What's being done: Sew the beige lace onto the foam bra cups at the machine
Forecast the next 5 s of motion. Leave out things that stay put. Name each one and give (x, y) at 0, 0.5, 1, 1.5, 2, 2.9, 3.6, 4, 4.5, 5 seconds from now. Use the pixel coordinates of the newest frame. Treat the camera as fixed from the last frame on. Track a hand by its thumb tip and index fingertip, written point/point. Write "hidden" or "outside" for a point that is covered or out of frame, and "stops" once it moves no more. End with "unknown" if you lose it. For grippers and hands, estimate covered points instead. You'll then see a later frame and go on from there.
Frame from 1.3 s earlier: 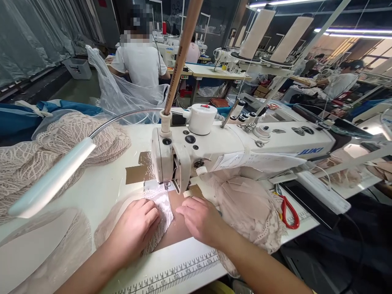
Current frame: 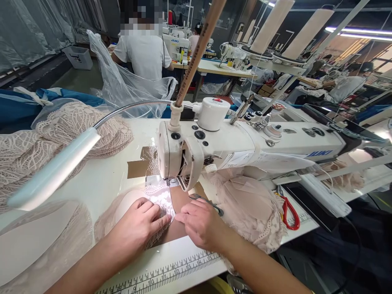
foam bra cup with beige lace: (135, 212) (135, 213) (136, 206) (136, 192) (133, 186) (131, 181) (146, 218) (146, 219) (144, 214) (142, 212)
left hand: (159, 222)/(171, 218) (156, 220)/(172, 204) (153, 210)/(170, 198) (154, 197)/(168, 191) (155, 196)/(170, 193) (156, 188)/(171, 186) (154, 198)/(155, 199) (160, 204)/(169, 197) (158, 199)/(164, 194) (157, 202)/(166, 196)
right hand: (186, 221)/(175, 221) (182, 219)/(177, 220) (181, 215)/(177, 217) (180, 206)/(173, 204) (178, 199)/(170, 195) (177, 195)/(170, 195) (182, 194)/(173, 192) (179, 198)/(173, 198) (183, 203)/(182, 209) (181, 203)/(173, 203)

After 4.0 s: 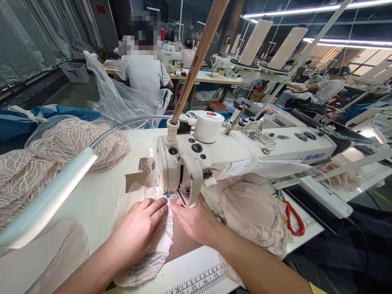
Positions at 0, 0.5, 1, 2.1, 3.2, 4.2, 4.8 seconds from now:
foam bra cup with beige lace: (146, 237) (144, 231) (142, 229) (143, 227) (142, 206) (140, 203) (139, 201)
left hand: (161, 219)/(170, 210) (158, 214)/(165, 208) (157, 217)/(167, 209) (159, 223)/(171, 210) (162, 211)/(167, 212) (162, 218)/(170, 213) (163, 215)/(164, 217)
right hand: (180, 211)/(174, 211) (185, 216)/(184, 223) (182, 216)/(174, 217) (181, 217)/(174, 215) (179, 213)/(171, 209) (179, 211)/(172, 208) (179, 210)/(169, 202)

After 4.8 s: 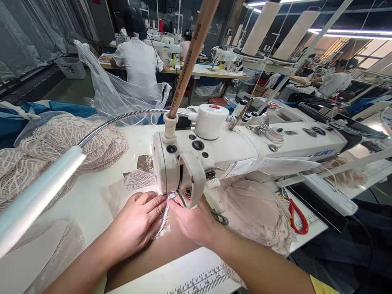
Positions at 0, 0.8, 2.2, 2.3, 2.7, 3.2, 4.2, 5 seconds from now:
foam bra cup with beige lace: (137, 201) (132, 202) (130, 201) (129, 201) (128, 199) (122, 196) (110, 192) (110, 192)
foam bra cup with beige lace: (33, 260) (33, 260) (33, 260) (33, 260) (33, 260) (33, 260) hidden (149, 286)
left hand: (162, 215)/(164, 216) (162, 217)/(167, 215) (164, 218)/(170, 216) (164, 218)/(171, 216) (162, 215)/(166, 219) (155, 202)/(158, 204) unknown
right hand: (179, 209)/(168, 201) (179, 214)/(170, 212) (180, 220)/(175, 220) (180, 220)/(175, 220) (178, 215)/(171, 213) (176, 212)/(167, 204) (177, 215)/(170, 217) (181, 249)/(177, 244)

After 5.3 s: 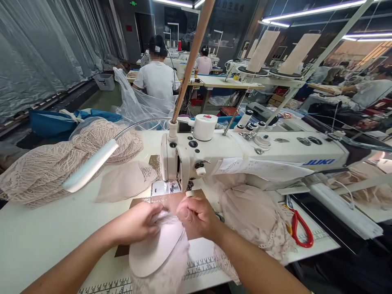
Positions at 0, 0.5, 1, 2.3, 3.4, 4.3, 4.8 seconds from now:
foam bra cup with beige lace: (157, 247) (159, 234) (158, 229) (154, 216) (149, 215) (147, 213) (147, 212)
left hand: (158, 236)/(155, 229) (161, 201)/(154, 203) (153, 195)/(154, 196) (158, 202)/(165, 202) (166, 205)/(170, 203) (162, 205)/(173, 202) (163, 205)/(173, 201)
right hand: (180, 212)/(176, 219) (171, 220)/(175, 222) (172, 214)/(173, 213) (176, 206)/(174, 199) (181, 211)/(176, 211) (181, 206)/(173, 204) (181, 207)/(173, 205)

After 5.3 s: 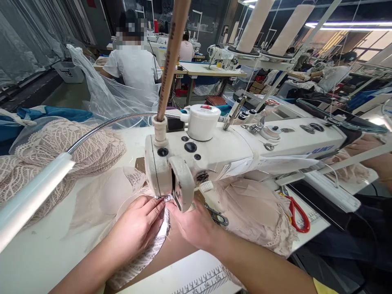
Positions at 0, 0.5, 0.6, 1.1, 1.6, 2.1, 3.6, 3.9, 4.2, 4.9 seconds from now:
foam bra cup with beige lace: (138, 235) (137, 232) (137, 230) (140, 219) (138, 214) (137, 211) (135, 207) (134, 206) (133, 205) (132, 200)
left hand: (162, 216)/(162, 219) (158, 219)/(170, 209) (158, 217)/(169, 208) (157, 212)/(166, 210) (155, 212)/(161, 210) (159, 219)/(166, 213) (159, 219)/(158, 220) (159, 216)/(159, 218) (159, 214)/(161, 215) (156, 208)/(160, 211)
right hand: (178, 211)/(168, 206) (177, 215)/(169, 214) (176, 213)/(167, 210) (176, 209)/(167, 204) (177, 208)/(167, 204) (177, 214)/(169, 212) (179, 231)/(170, 230) (181, 230)/(176, 232) (181, 222)/(172, 223) (178, 208)/(168, 202)

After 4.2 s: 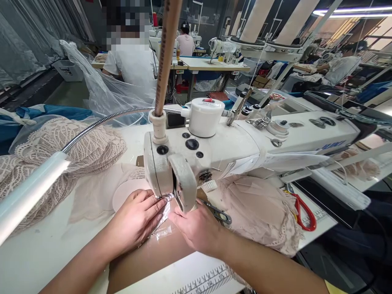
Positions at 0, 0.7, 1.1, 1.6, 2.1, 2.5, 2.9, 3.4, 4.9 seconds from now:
foam bra cup with beige lace: (135, 204) (133, 198) (130, 197) (128, 215) (126, 216) (126, 213) (127, 209) (125, 208) (122, 203)
left hand: (160, 212)/(163, 214) (158, 206)/(162, 210) (158, 206)/(158, 207) (160, 225)/(159, 221) (168, 223)/(172, 210) (167, 222)/(170, 210) (167, 216)/(166, 212) (166, 217)/(167, 215) (158, 207)/(160, 211)
right hand: (183, 220)/(174, 221) (180, 206)/(170, 200) (180, 210)/(166, 201) (185, 209)/(177, 209) (181, 225)/(172, 223) (182, 220)/(171, 217) (181, 217)/(168, 208) (180, 222)/(171, 219) (176, 215)/(169, 210)

